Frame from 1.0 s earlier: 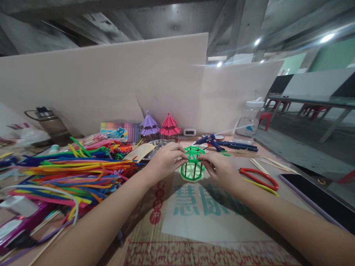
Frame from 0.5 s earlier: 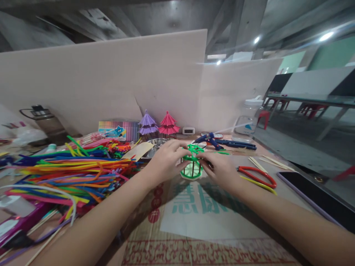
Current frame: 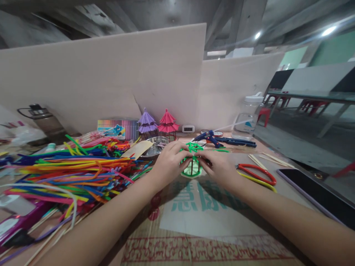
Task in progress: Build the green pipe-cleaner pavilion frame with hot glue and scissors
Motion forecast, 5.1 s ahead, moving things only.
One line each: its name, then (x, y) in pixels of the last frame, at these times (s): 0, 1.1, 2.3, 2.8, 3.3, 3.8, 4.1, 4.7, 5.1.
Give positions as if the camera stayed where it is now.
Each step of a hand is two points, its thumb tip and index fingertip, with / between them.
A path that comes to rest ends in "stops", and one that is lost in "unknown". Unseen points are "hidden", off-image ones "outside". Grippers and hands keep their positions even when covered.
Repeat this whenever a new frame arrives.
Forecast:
left hand: (190, 159)/(192, 156) (188, 158)/(190, 151) (189, 159)/(192, 156) (191, 160)/(191, 158) (189, 153)/(190, 151) (188, 150)/(182, 164) (197, 163)/(196, 168) (185, 155)/(189, 148) (192, 161)/(193, 156)
right hand: (198, 159)/(194, 157) (198, 158)/(197, 150) (200, 161)/(196, 157) (201, 160)/(202, 167) (200, 158)/(203, 166) (199, 159)/(201, 164) (205, 152)/(205, 154) (205, 151)/(202, 148) (200, 162)/(196, 150)

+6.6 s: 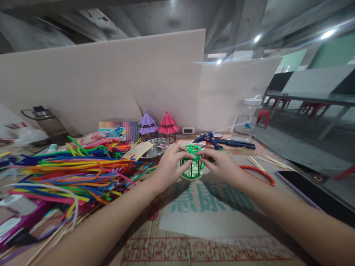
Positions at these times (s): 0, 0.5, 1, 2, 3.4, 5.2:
left hand: (192, 161)/(194, 159) (189, 159)/(192, 158) (189, 159)/(191, 157) (183, 156)/(185, 157) (183, 156)/(185, 156) (185, 164)/(188, 143)
right hand: (201, 159)/(195, 156) (201, 158)/(196, 158) (200, 158)/(195, 157) (210, 163)/(202, 161) (217, 146)/(215, 148) (217, 144)/(216, 143)

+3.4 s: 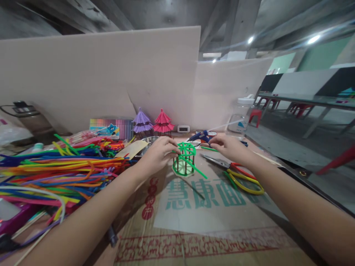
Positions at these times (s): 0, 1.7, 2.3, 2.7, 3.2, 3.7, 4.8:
blue hot glue gun: (201, 136) (201, 137) (202, 138) (199, 136) (215, 142) (215, 167) (210, 168)
left hand: (178, 155)/(180, 154) (180, 163)/(184, 141) (176, 158)/(177, 153) (175, 158)/(178, 157) (175, 157)/(181, 145) (182, 167)/(181, 144) (179, 167)/(175, 149)
right hand: (211, 145)/(209, 147) (212, 142)/(210, 142) (205, 147)/(210, 140) (202, 142)/(203, 140) (208, 146)/(205, 145) (205, 170)/(206, 168) (202, 174)/(206, 173)

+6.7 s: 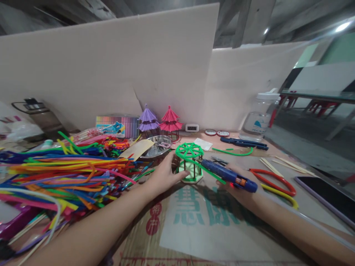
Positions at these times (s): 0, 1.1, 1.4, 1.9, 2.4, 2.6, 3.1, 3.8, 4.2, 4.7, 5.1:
blue hot glue gun: (230, 176) (230, 139) (214, 134) (212, 138) (215, 139) stops
gray-blue pen: outside outside outside outside outside outside (119, 216) (132, 181) hidden hidden hidden
left hand: (188, 172)/(183, 152) (188, 172)/(184, 152) (188, 173)/(184, 152) (189, 178)/(190, 152) (178, 152)/(178, 150) (166, 155)/(165, 155) (159, 160)/(159, 160) (164, 145)/(162, 146) (184, 156)/(197, 144) (193, 168)/(189, 137) (192, 167)/(190, 139)
right hand: (217, 179)/(225, 181) (223, 141)/(219, 149) (213, 139)/(215, 141) (215, 144)/(216, 142) (234, 147)/(232, 149) (229, 161)/(230, 166) unknown

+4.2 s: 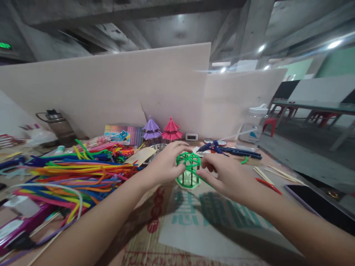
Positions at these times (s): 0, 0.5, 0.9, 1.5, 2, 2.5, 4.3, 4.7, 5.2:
left hand: (182, 162)/(194, 152) (191, 174)/(188, 146) (189, 173)/(188, 148) (188, 175)/(194, 150) (187, 175)/(195, 152) (188, 170)/(193, 166) unknown
right hand: (197, 172)/(204, 175) (201, 173)/(199, 174) (203, 171)/(202, 173) (201, 169)/(197, 165) stops

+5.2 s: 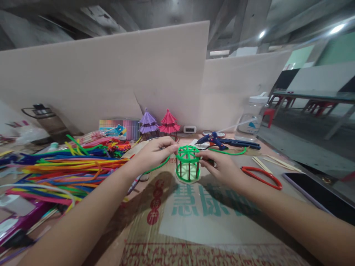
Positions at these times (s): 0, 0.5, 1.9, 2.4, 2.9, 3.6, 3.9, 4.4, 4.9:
green pipe-cleaner pavilion frame: (188, 164) (188, 164) (184, 161) (183, 159) (182, 159) (185, 161) (188, 165) (188, 164) (189, 162)
left hand: (180, 146)/(173, 155) (188, 165)/(190, 159) (184, 158)/(186, 157) (201, 170)/(208, 159) (180, 151)/(177, 148) (185, 160)/(187, 157) (188, 164)/(191, 161) (185, 162)/(186, 158) (186, 160)/(187, 159)
right hand: (201, 161)/(195, 158) (201, 161)/(195, 157) (205, 156)/(206, 160) (195, 193)/(197, 195) (206, 153)/(208, 155) (200, 160)/(196, 156) stops

